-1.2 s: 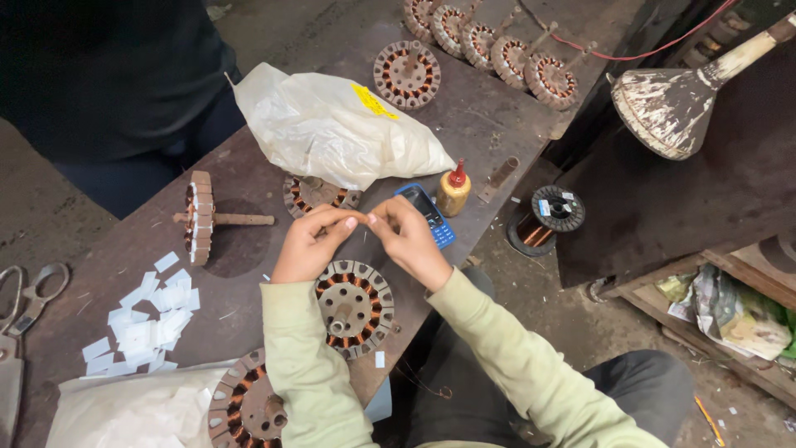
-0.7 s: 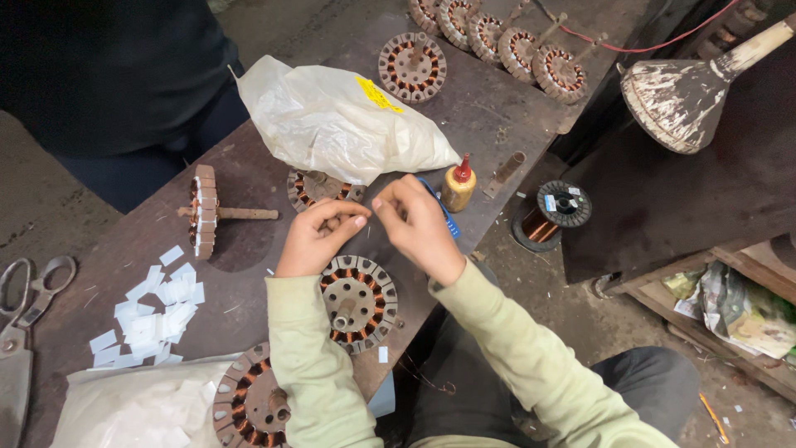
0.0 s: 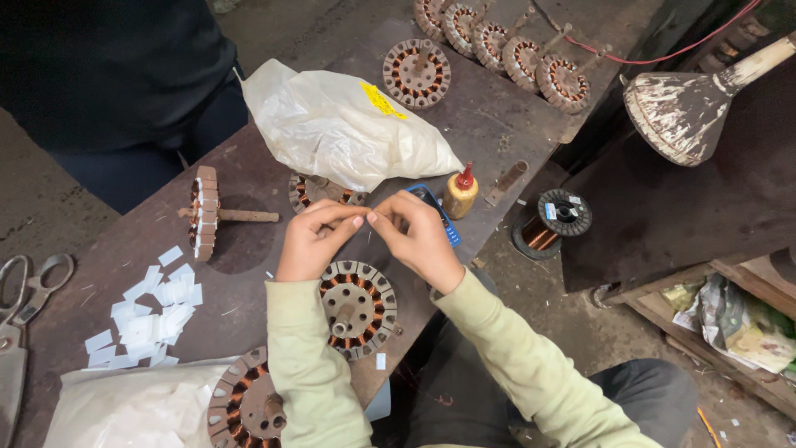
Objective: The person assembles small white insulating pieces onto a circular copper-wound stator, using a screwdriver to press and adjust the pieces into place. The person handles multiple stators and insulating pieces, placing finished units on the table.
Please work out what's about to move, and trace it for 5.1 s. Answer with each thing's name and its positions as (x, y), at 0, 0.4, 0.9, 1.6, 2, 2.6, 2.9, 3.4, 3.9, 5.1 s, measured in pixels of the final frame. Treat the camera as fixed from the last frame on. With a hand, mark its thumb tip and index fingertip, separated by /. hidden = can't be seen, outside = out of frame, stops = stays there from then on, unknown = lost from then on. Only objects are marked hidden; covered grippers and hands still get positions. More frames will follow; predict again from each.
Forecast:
thin copper wire: (368, 214) (366, 221) (383, 278) (412, 377) (428, 368) hidden hidden hidden hidden (434, 354)
left hand: (360, 224)/(364, 210) (362, 225)/(357, 215) (286, 198)/(282, 183) (387, 392)/(382, 380) (420, 375)/(423, 363) (381, 402)/(389, 394) (357, 418)/(366, 415) (481, 404)/(474, 381) (439, 359)/(443, 343) (429, 365)/(434, 347)
right hand: (370, 217)/(378, 222) (366, 216)/(362, 210) (449, 266)/(440, 256) (439, 364)/(431, 373) (443, 376)/(433, 376) (466, 330)/(456, 336) (495, 296)/(490, 310) (530, 403)/(534, 398) (482, 354)/(482, 356) (442, 358)/(443, 355)

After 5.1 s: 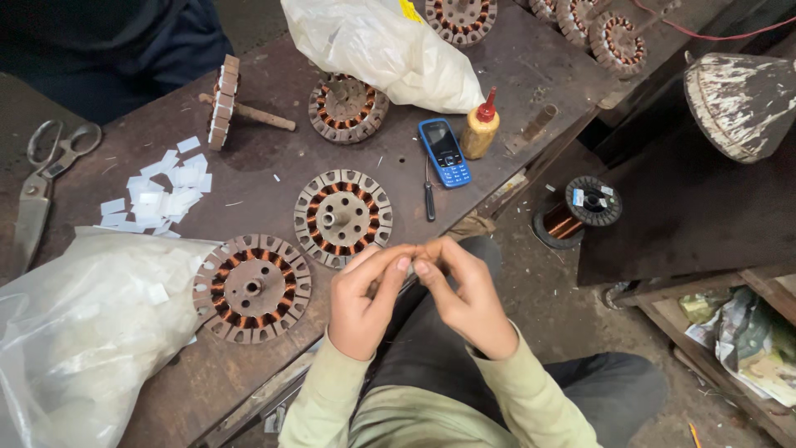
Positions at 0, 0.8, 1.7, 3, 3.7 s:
thin copper wire: (413, 259) (387, 273) (391, 314) (407, 304) (398, 307)
left hand: (405, 263)/(413, 249) (358, 281)/(358, 266) (385, 308)/(394, 299) (392, 317)/(401, 297) (385, 318)/(392, 307)
right hand: (420, 266)/(422, 266) (420, 285)/(413, 267) (398, 327)/(394, 332) (410, 312)/(411, 316) (407, 314)/(401, 303)

